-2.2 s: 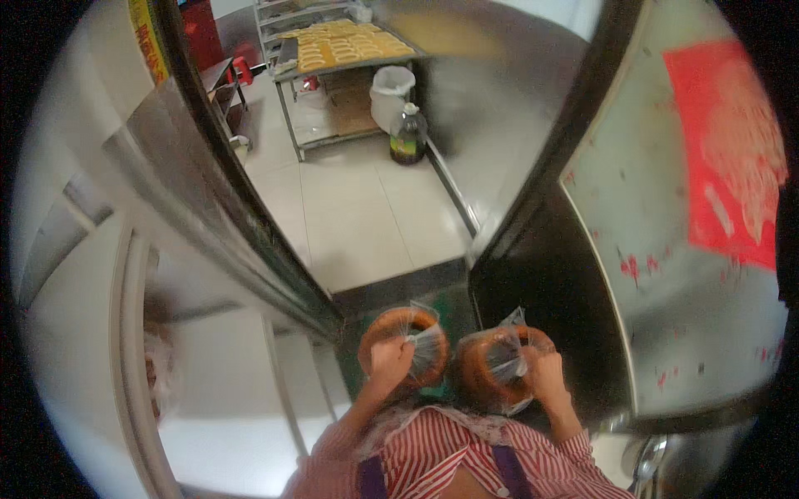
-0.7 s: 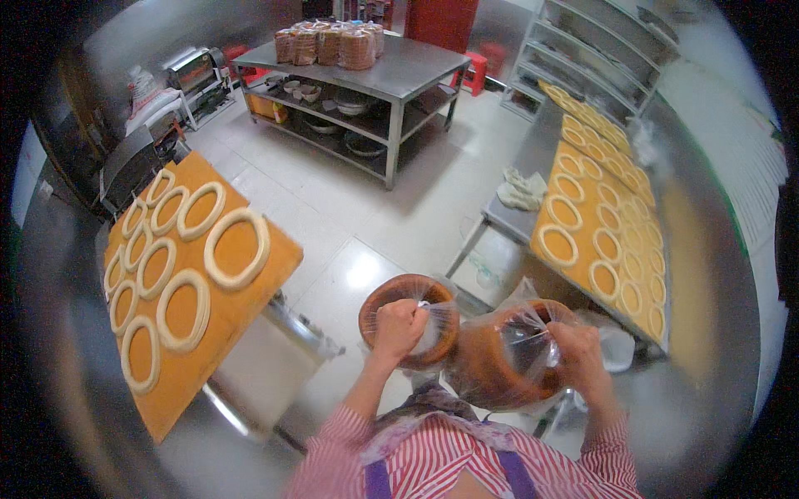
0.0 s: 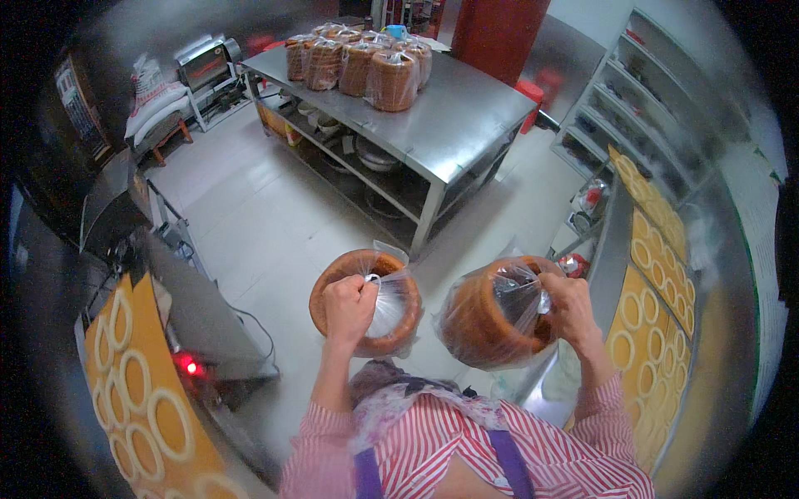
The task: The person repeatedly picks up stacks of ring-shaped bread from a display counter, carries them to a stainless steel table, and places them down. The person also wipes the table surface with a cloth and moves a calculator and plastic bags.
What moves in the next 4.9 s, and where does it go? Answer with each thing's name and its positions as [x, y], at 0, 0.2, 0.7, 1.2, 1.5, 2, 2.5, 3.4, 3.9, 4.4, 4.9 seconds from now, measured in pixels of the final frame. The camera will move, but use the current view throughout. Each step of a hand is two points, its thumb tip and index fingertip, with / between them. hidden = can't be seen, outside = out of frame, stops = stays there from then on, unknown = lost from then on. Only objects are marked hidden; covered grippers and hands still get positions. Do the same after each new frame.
bagged stack of ring breads: [366, 303] [365, 222] [380, 120] [405, 98] [407, 95] [414, 97] [411, 114] stops
bagged stack of ring breads: [499, 312] [500, 246] [474, 136] [454, 98] [448, 94] [446, 89] [439, 91] stops
left hand: [369, 282]/[362, 297] [372, 195]/[363, 208] [388, 91]/[379, 100] [411, 74]/[406, 82] [413, 71]/[407, 80] [420, 72]/[417, 82] [406, 77]/[407, 79] [416, 167]/[421, 170] [370, 211]/[372, 216] [436, 261]/[452, 265] [565, 388]/[595, 374]
right hand: [542, 302]/[543, 287] [542, 218]/[537, 201] [492, 100]/[490, 94] [462, 70]/[457, 66] [453, 69]/[447, 62] [453, 73]/[454, 65] [407, 145]/[425, 142] [429, 156]/[441, 160] [382, 254]/[389, 262] [360, 336]/[363, 343] [409, 410]/[413, 412]

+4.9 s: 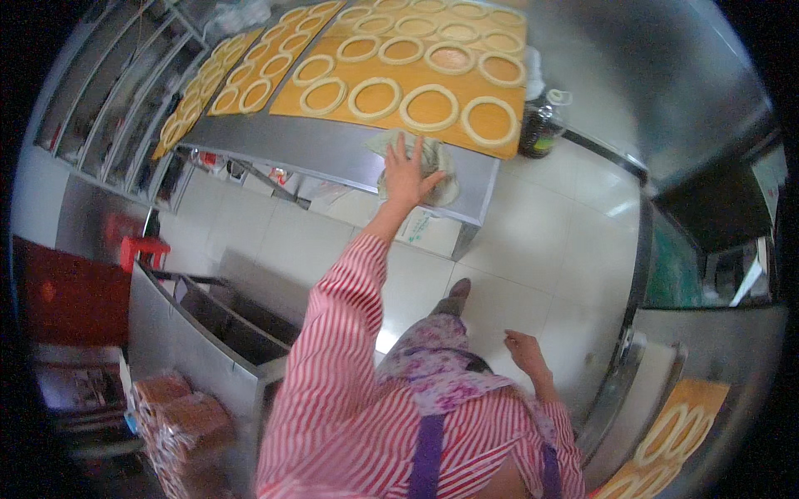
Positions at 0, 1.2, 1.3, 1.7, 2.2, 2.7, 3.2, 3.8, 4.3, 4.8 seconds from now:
pale green cloth: [418, 167] [295, 151] [276, 158] [242, 169] [296, 164] [229, 145] [200, 148] [222, 151] [144, 136] [166, 139]
left hand: [439, 179]/[414, 142] [294, 150]/[285, 144] [272, 156]/[265, 154] [236, 167]/[235, 173] [249, 232]/[250, 231] [200, 237]/[203, 237] [182, 200]/[184, 199] [174, 172]/[178, 169] [147, 190]/[149, 188] [132, 200]/[134, 200]
right hand: [508, 342]/[507, 333] [443, 198]/[430, 183] [432, 197]/[420, 181] [348, 188]/[348, 164] [292, 180]/[292, 153] [225, 165]/[220, 141] [199, 159]/[189, 149] [220, 160]/[223, 149] [140, 135]/[145, 130] [162, 144]/[163, 130]

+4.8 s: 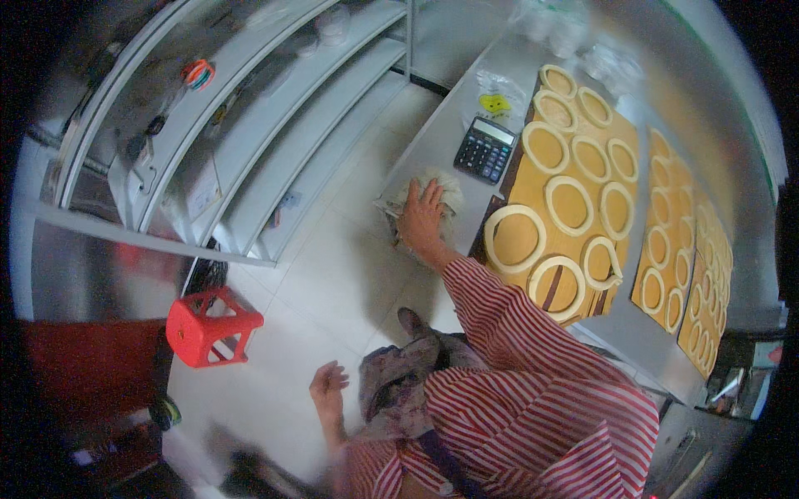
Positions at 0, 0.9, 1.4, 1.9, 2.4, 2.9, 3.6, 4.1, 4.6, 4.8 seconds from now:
pale green cloth: [424, 207] [428, 140] [459, 224] [461, 216] [472, 166] [486, 152] [482, 166] [476, 171] stops
black calculator: [486, 150] [486, 150] [491, 150] [483, 123] [488, 84] [494, 73] [477, 60] [353, 64] [280, 136] [258, 174]
clear plastic bag with yellow smiley: [494, 101] [494, 101] [494, 101] [494, 101] [479, 62] [481, 53] [450, 85] [355, 93] [276, 197] [259, 220]
left hand: [339, 370]/[337, 362] [308, 206]/[312, 202] [483, 156]/[494, 124] [483, 121]/[480, 123] [485, 80]/[487, 80] [492, 64]/[489, 65] [470, 67]/[469, 72] [367, 94]/[366, 100] [254, 188]/[268, 189] [249, 225]/[253, 219]
right hand: [402, 213]/[417, 180] [404, 157]/[416, 130] [437, 232]/[474, 216] [440, 215]/[476, 203] [451, 168]/[484, 157] [461, 158]/[492, 145] [448, 171]/[477, 156] [410, 126]/[411, 128] [329, 153]/[331, 155] [300, 178]/[302, 181]

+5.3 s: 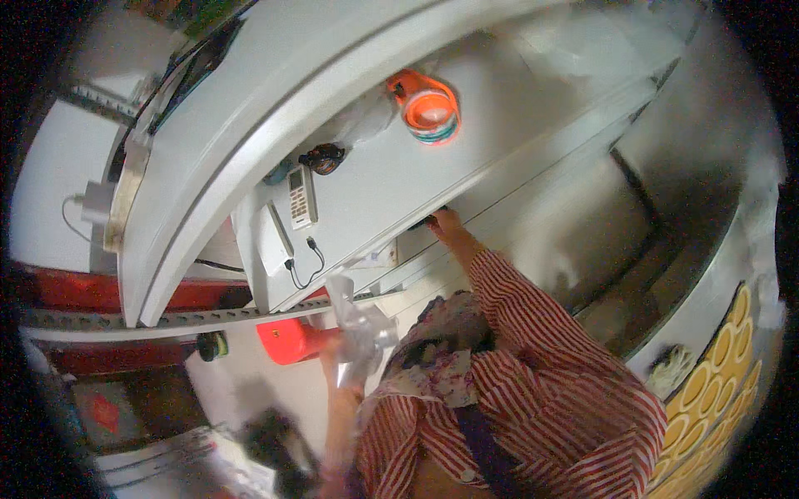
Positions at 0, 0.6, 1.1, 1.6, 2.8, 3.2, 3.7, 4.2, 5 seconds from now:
pale green cloth: [670, 369] [670, 369] [670, 369] [670, 369] [675, 345] [676, 341] [679, 336] [692, 331] hidden
black calculator: [426, 220] [407, 214] stops
clear plastic bag with yellow smiley: [362, 334] [325, 140] [317, 60] hidden [328, 69] [294, 127] [294, 127] [294, 127] [358, 177]
clear plastic bag with yellow smiley: hidden hidden hidden hidden hidden hidden hidden [435, 109] [476, 88]
left hand: [332, 326]/[348, 312] [332, 120]/[305, 94] [317, 57]/[302, 43] [323, 74]/[309, 59] [367, 62]/[360, 12] [367, 59]/[391, 38] [317, 34]/[326, 16] [370, 159]/[370, 150] [369, 203]/[364, 184]
right hand: [431, 216]/[432, 204] [494, 290]/[497, 279] [525, 278]/[524, 270] [543, 289]/[546, 278] [668, 334]/[685, 330] [667, 336]/[683, 329] [669, 330]/[686, 326] [638, 257]/[672, 229] [513, 30]/[503, 29]

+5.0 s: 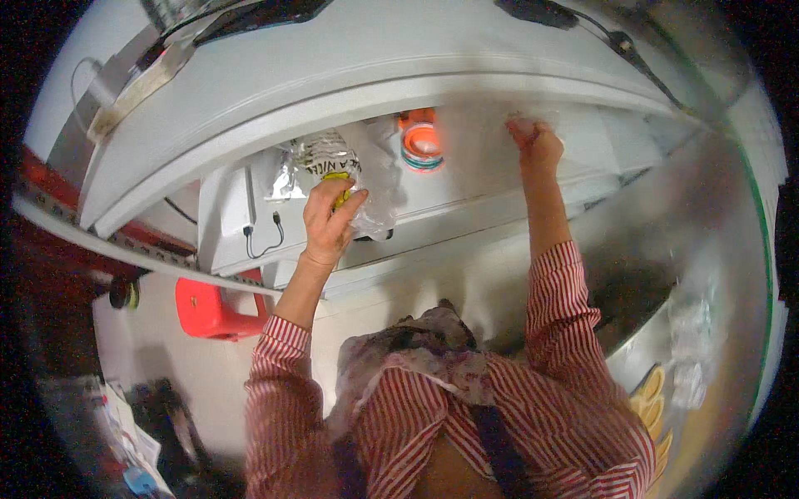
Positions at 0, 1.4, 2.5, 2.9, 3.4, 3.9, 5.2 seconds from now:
clear plastic bag with yellow smiley: [337, 178] [302, 175] stops
clear plastic bag with yellow smiley: [481, 150] [387, 300] [371, 318] [339, 307] [344, 311] [362, 312] [435, 292]
plain translucent plastic bag: [502, 143] [382, 269] [372, 279] [337, 174] [383, 104] hidden hidden
left hand: [355, 210]/[363, 192] [354, 315]/[350, 313] [323, 332]/[319, 332] [322, 343]/[327, 344] [318, 347]/[328, 345] [354, 326]/[334, 315] [403, 340]/[395, 336]
right hand: [538, 118]/[530, 112] [402, 266]/[382, 238] [371, 253]/[354, 251] [377, 137]/[365, 144] [381, 104]/[387, 76] [374, 280]/[360, 272] [449, 83]/[447, 64]

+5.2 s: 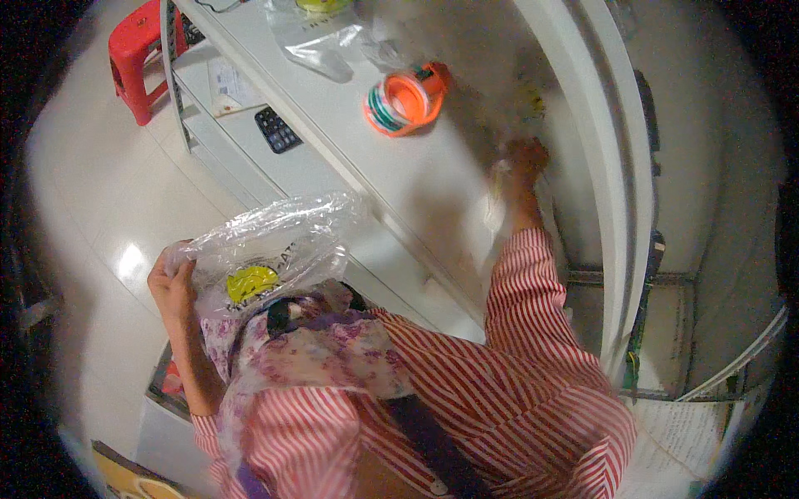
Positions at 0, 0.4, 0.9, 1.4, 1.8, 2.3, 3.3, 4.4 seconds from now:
clear plastic bag with yellow smiley: [268, 256] [313, 276] [341, 284] [297, 275] [218, 269] [196, 268] [216, 447] [233, 459]
left hand: [189, 260]/[188, 247] [235, 277]/[234, 263] [271, 271]/[270, 256] [246, 330]/[230, 294] [276, 361]/[256, 354] [190, 347]/[185, 336] [253, 487]/[253, 485] [202, 471]/[193, 470]
right hand: [506, 136]/[524, 126] [555, 173]/[546, 159] [519, 171]/[523, 155] [386, 325]/[365, 283] [237, 300]/[214, 292] [217, 317]/[196, 308] [218, 366]/[204, 367] [189, 461]/[180, 448]

